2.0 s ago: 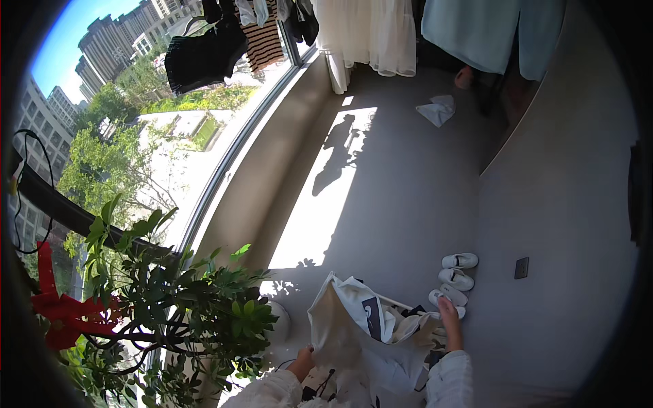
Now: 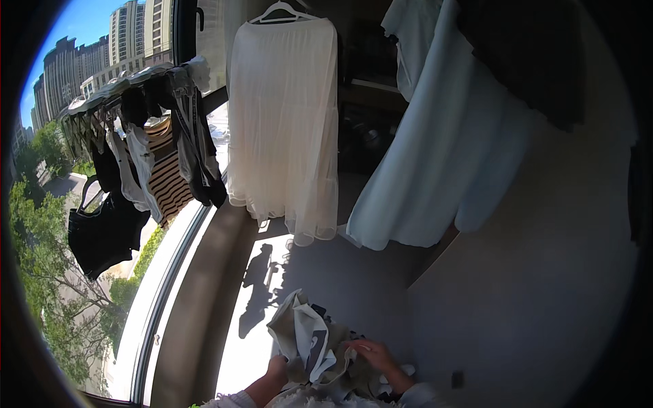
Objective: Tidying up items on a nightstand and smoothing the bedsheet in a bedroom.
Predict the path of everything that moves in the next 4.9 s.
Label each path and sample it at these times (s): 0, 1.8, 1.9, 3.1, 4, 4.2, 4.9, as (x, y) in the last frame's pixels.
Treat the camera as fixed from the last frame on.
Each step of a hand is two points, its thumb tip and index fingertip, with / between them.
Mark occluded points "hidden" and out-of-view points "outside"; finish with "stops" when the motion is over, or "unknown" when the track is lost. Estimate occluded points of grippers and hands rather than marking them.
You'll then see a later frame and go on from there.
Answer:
beige fabric laundry hamper on wheeled frame: (318, 347) (295, 145) stops
long light blue garment: (434, 153) (434, 153) (434, 153) (434, 153) (434, 153) (434, 153) (460, 294)
small metal tool: hidden hidden hidden (279, 139) hidden hidden (287, 218)
right hand: (356, 345)/(348, 342) (302, 120)/(300, 121) (299, 119)/(298, 119) (302, 133)/(307, 131) (327, 143)/(329, 145) (323, 148)/(324, 152) (277, 216)/(286, 225)

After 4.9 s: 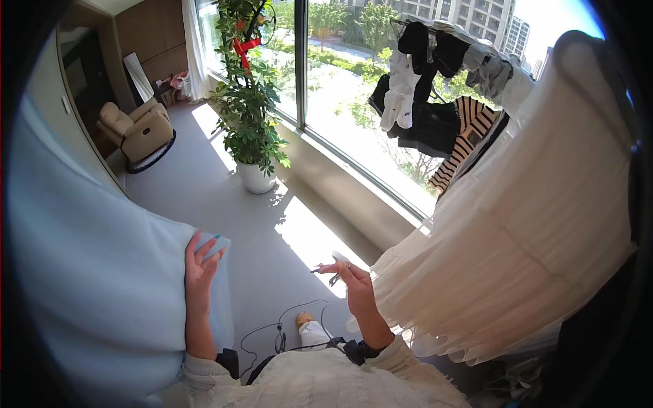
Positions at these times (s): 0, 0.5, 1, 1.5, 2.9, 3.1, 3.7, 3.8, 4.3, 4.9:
small metal tool: (336, 276) hidden hidden hidden hidden (65, 149) (58, 169) (61, 170) hidden hidden
left hand: (208, 256)/(198, 234) (99, 298)/(96, 301) (171, 185)/(178, 191) (145, 159)/(149, 166) (74, 157)/(73, 159) (68, 151)/(68, 153) (50, 180)/(51, 182) (48, 186)/(49, 187) (40, 201)/(41, 202) (31, 225)/(31, 227)
right hand: (341, 262)/(324, 268) (211, 158)/(207, 165) (216, 85)/(215, 88) (147, 90)/(147, 91) (74, 141)/(75, 142) (65, 148)/(65, 150) (58, 168)/(58, 168) (61, 168)/(61, 169) (72, 179)/(73, 179) (47, 214)/(48, 215)

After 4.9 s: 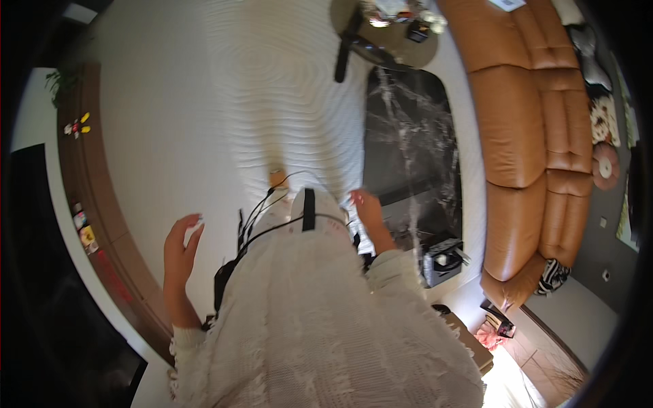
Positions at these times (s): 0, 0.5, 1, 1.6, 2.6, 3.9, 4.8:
left hand: (198, 223)/(194, 212) (153, 64)/(154, 59) (155, 55)/(154, 64) outside outside outside outside
right hand: (353, 192)/(352, 191) (341, 54)/(338, 54) outside outside outside outside outside

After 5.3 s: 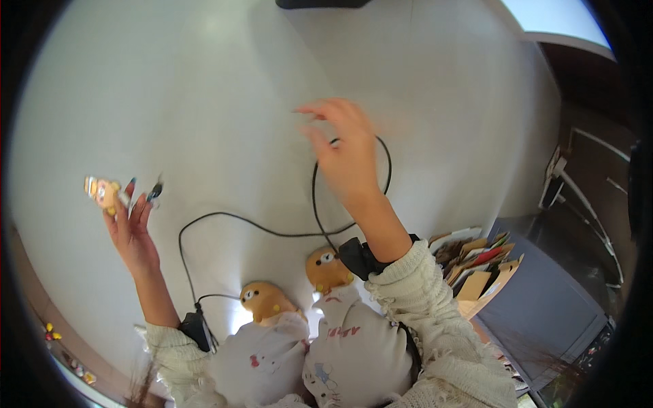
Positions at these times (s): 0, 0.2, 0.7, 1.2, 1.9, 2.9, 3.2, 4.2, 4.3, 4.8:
yellow bear keychain with key: (114, 194) (150, 153) hidden hidden hidden hidden hidden hidden hidden hidden
left hand: (117, 201)/(114, 185) (140, 172)/(146, 139) unknown
right hand: (316, 120)/(315, 110) (249, 178)/(244, 136) unknown

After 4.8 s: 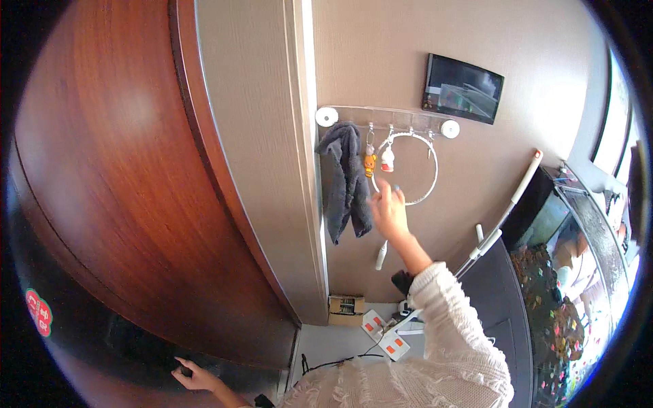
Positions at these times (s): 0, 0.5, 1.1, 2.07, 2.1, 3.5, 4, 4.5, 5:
left hand: (178, 358)/(178, 361) (160, 325)/(148, 319) (231, 378)/(228, 367) outside outside outside outside outside outside
right hand: (373, 200)/(380, 179) (414, 388)/(425, 381) outside unknown

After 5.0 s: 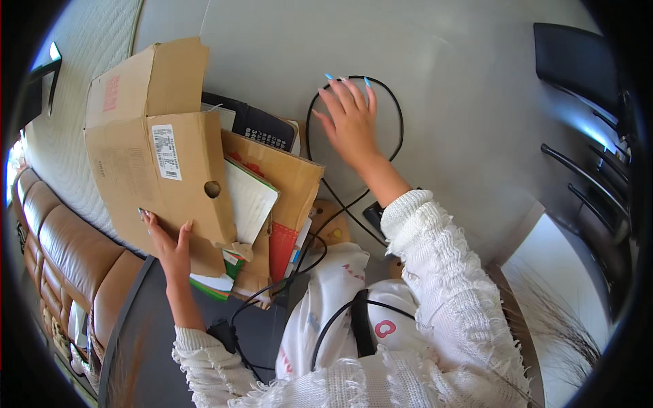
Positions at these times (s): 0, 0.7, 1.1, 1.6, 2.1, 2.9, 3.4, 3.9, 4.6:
flattened cardboard box with red logo: (153, 153) (164, 163) (153, 160) (157, 172) (154, 176) (155, 178) (166, 195) (199, 230) (175, 190)
stack of flattened cardboard and paper packaging: (263, 199) (263, 199) (263, 199) (249, 204) (245, 201) (238, 196) (246, 200) (284, 251) (284, 251)
left hand: (183, 220)/(150, 206) (205, 205)/(169, 185) (184, 240)/(162, 213) (199, 270)/(182, 250) (188, 272)/(190, 265) (186, 273)/(188, 266) (199, 275)/(192, 263) (277, 284)/(244, 264) (260, 234)/(206, 215)
right hand: (321, 111)/(324, 93) (379, 134)/(401, 106) (410, 147)/(423, 134) (294, 168)/(292, 151) (293, 161)/(287, 160) (287, 145)/(288, 151) (286, 142)/(294, 150) (239, 136)/(247, 89) (234, 219)/(203, 198)

